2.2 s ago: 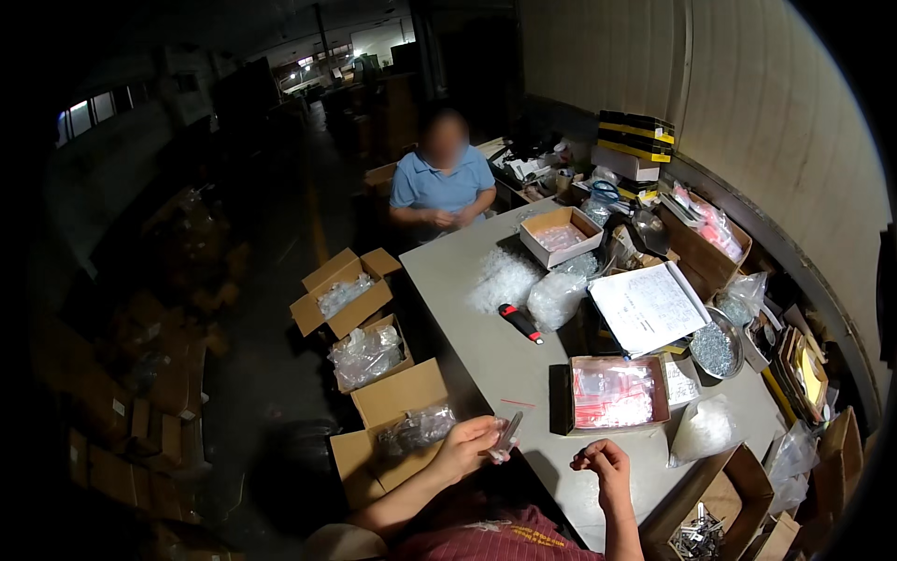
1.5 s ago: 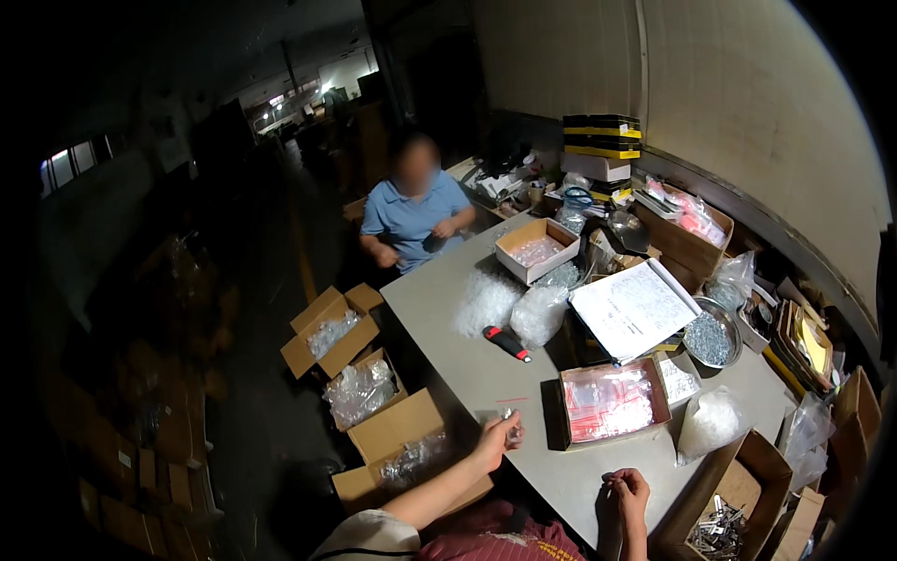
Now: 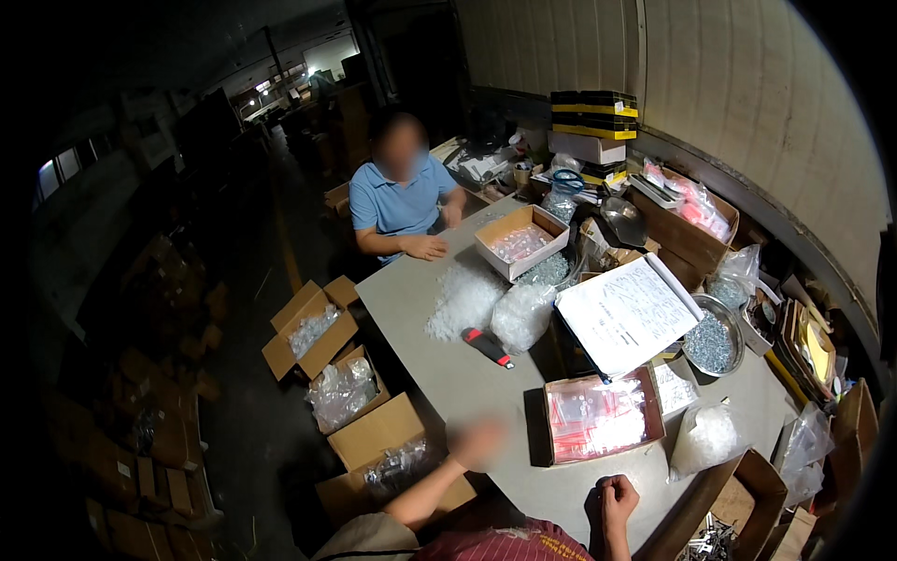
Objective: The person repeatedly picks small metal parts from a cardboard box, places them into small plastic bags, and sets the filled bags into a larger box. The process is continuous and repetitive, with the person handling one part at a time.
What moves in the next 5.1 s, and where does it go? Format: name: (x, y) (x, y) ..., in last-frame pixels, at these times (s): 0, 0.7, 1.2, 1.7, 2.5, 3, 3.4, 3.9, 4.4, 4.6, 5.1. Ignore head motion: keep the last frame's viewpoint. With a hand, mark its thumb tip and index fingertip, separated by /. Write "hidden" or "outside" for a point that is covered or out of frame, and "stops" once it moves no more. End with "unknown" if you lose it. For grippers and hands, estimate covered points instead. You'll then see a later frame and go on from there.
small clear zip bag with red stripe: hidden hidden hidden hidden hidden (470, 394) (465, 396) (434, 422) (390, 470) hidden hidden
left hand: (494, 433)/(498, 422) (498, 428)/(498, 419) (513, 423)/(501, 420) (505, 425)/(495, 420) (504, 423)/(498, 416) (470, 399)/(474, 394) (447, 399)/(468, 386) (421, 409)/(434, 400) (399, 480)/(394, 484) (416, 515)/(413, 521) (430, 485)/(433, 486)
right hand: (603, 489)/(605, 483) outside unknown

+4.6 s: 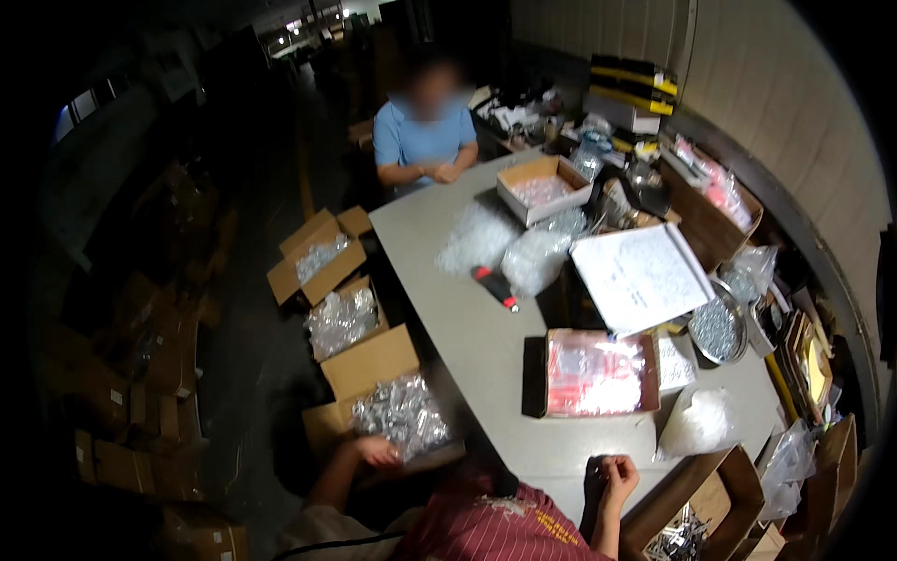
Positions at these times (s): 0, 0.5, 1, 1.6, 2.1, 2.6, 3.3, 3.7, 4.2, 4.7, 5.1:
left hand: (399, 452)/(396, 458) (418, 422)/(421, 423) (428, 469)/(426, 473) (470, 427)/(462, 433) (583, 372)/(580, 364) (594, 381)/(593, 374) (578, 456)/(586, 447) (578, 441)/(584, 439) (578, 458)/(577, 452) (580, 463)/(572, 454) (582, 475)/(586, 457)
right hand: (611, 458)/(609, 464) (606, 456)/(609, 461) (607, 459)/(604, 458) (602, 457)/(601, 462) (597, 458)/(597, 463) (607, 451)/(616, 443) (602, 473)/(604, 471) (573, 477)/(575, 473) (581, 479)/(581, 477) (596, 479)/(605, 463) (587, 493)/(590, 473)

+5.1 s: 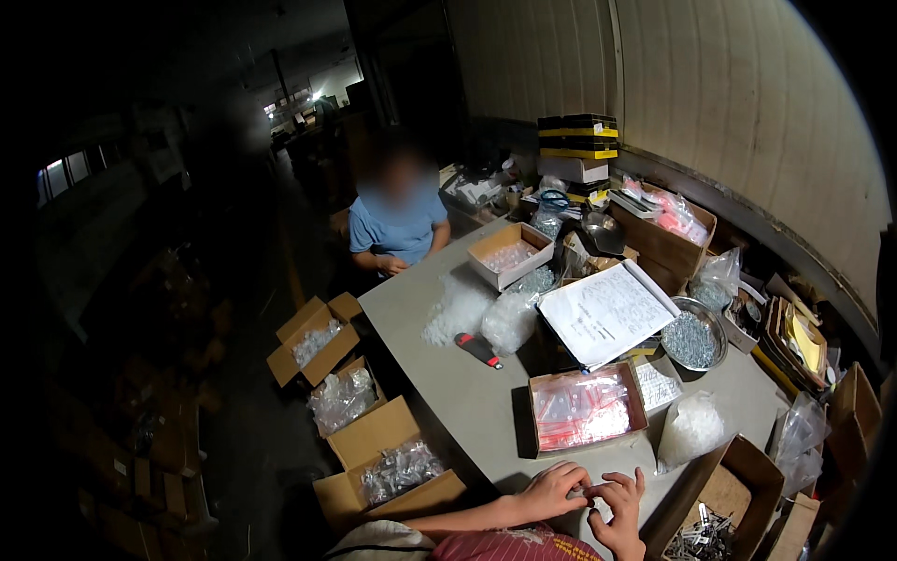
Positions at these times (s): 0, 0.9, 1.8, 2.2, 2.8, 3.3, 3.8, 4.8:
small clear zip bag with red stripe: (580, 492) (575, 500) (570, 493) (572, 491) (566, 493) (560, 493) (562, 493) (594, 493)
handful of small white plastic pieces: hidden hidden hidden hidden (707, 423) (644, 460) stops
left hand: (584, 500)/(584, 483) (568, 503)/(574, 495) (572, 496)/(573, 489) (574, 496)/(574, 491) (567, 495)/(568, 492) (567, 495)/(568, 492) (570, 494)/(570, 491) (604, 503)/(605, 498)
right hand: (592, 514)/(590, 495) (584, 530)/(572, 509) (684, 430)/(691, 418) (707, 421)/(704, 414) (709, 425)/(710, 413) (646, 465)/(641, 458) (654, 465)/(653, 457) (731, 482)/(731, 477)

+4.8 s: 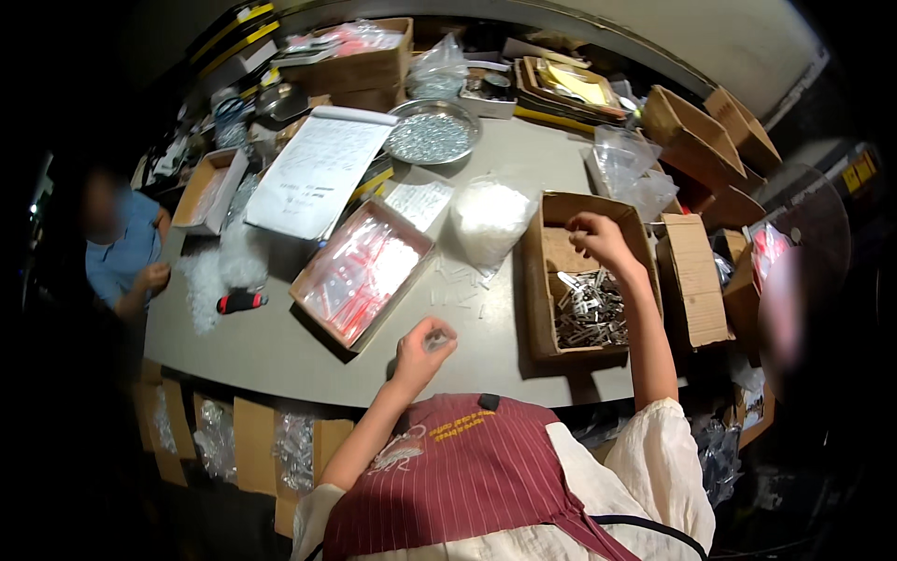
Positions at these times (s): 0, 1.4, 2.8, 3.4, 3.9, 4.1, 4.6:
small clear zip bag with red stripe: (436, 341) (432, 348) (443, 328) (452, 317) (455, 324) (444, 319) (466, 277)
flat metal strip part: hidden hidden (551, 243) (455, 303) (447, 314) (444, 319) (474, 306)
left hand: (455, 343)/(451, 337) (448, 351)/(444, 346) (461, 333)/(455, 327) (480, 327)/(470, 317) (477, 326)/(481, 305) (467, 336)/(477, 304) (456, 332)/(469, 306)
right hand: (573, 239)/(569, 234) (583, 242)/(588, 249) (558, 251)/(560, 250) (489, 304)/(476, 295) (459, 317)/(458, 307) (472, 321)/(460, 307) (496, 262)/(498, 256)

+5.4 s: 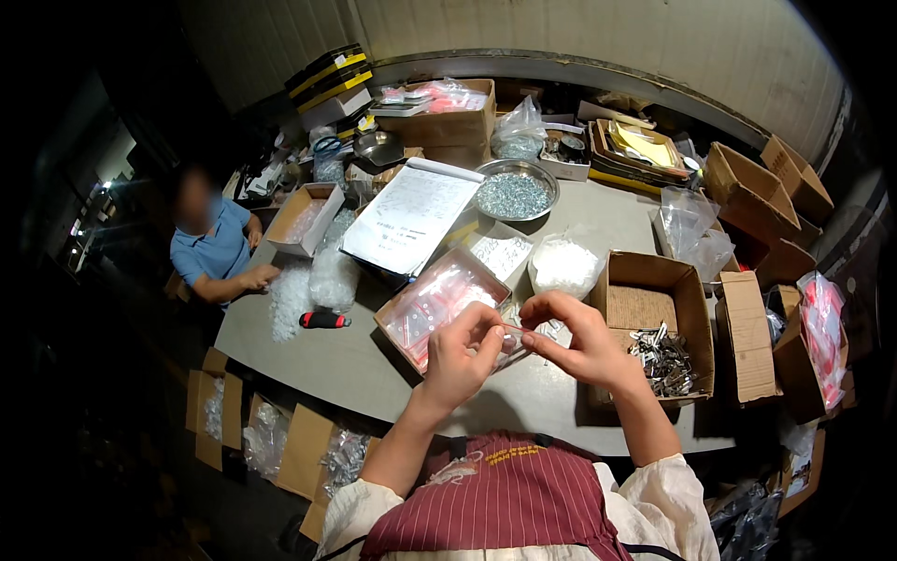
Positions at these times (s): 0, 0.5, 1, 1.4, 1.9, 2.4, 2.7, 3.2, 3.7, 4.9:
small clear zip bag with red stripe: (510, 344) (508, 345) (482, 353) (474, 351) (404, 338) (317, 468) hidden hidden hidden hidden
flat metal strip part: (510, 359) hidden hidden hidden (403, 342) hidden hidden hidden hidden hidden
left hand: (502, 331)/(499, 330) (499, 340)/(499, 338) (462, 338)/(465, 340) (479, 360)/(485, 357) (403, 351)/(420, 354) (315, 469)/(313, 461) (358, 507)/(357, 506) (367, 489)/(366, 481) (302, 418)/(318, 422) outside
right hand: (528, 337)/(530, 317) (511, 346)/(518, 337) (511, 351)/(514, 348) (500, 348)/(495, 337) (505, 360)/(504, 364) (497, 382)/(503, 388) (500, 378)/(505, 382) (504, 371)/(508, 375) (506, 370)/(507, 373) (497, 374)/(497, 379)

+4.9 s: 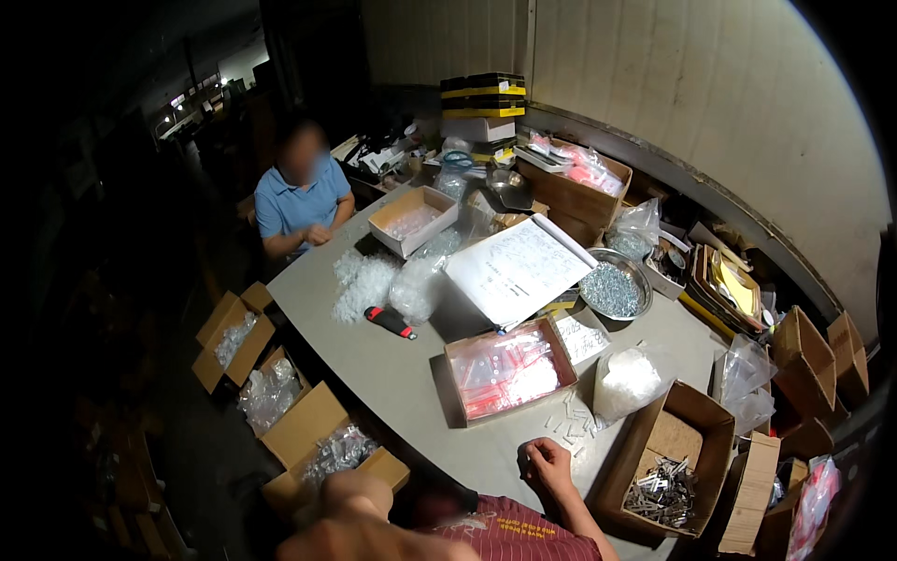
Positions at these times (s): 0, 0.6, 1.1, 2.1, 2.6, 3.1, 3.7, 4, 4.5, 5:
small clear zip bag with red stripe: hidden hidden hidden hidden hidden hidden (531, 434) (524, 447) (520, 457) (518, 463)
left hand: outside outside outside (295, 255)/(313, 230) (535, 384)/(522, 362) (513, 380)/(513, 374) (518, 445)/(532, 425) (512, 457)/(518, 427) (515, 451)/(518, 445) (521, 456)/(510, 450)
right hand: (529, 447)/(526, 450) (529, 447)/(527, 451) (529, 447)/(526, 450) (530, 442)/(528, 445) (533, 446)/(532, 449) (532, 447)/(530, 451) (559, 432)/(552, 399) (538, 441)/(540, 431) (520, 454)/(526, 427) (536, 466)/(540, 441)

